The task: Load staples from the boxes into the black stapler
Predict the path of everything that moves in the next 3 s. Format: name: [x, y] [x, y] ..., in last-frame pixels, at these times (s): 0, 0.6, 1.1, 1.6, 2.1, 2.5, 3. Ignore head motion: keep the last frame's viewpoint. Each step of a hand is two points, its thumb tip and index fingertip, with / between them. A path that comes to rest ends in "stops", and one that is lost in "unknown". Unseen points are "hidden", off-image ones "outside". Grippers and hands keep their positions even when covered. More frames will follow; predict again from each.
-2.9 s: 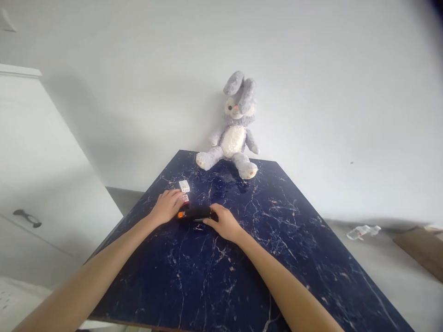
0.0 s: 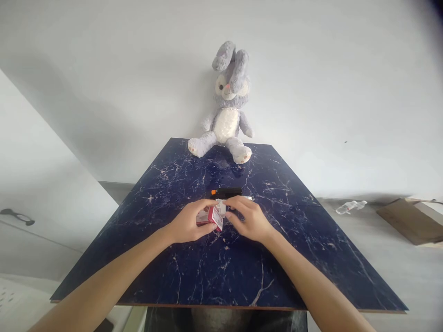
red and white staple box: [215, 219] [208, 244] stops
red and white staple box: [203, 217] [201, 212] [215, 220] [224, 210] [214, 208] stops
left hand: [214, 224]/[219, 204] [199, 216]/[205, 202] [211, 215]/[216, 220] [214, 220]/[218, 199] [213, 214]/[212, 200] [212, 213]/[214, 200] [213, 212]/[211, 192]
right hand: [230, 213]/[223, 204] [232, 209]/[226, 209] [221, 221]/[222, 215] [221, 215]/[224, 209] [227, 204]/[226, 204] [227, 208]/[230, 208] [220, 217]/[216, 215]

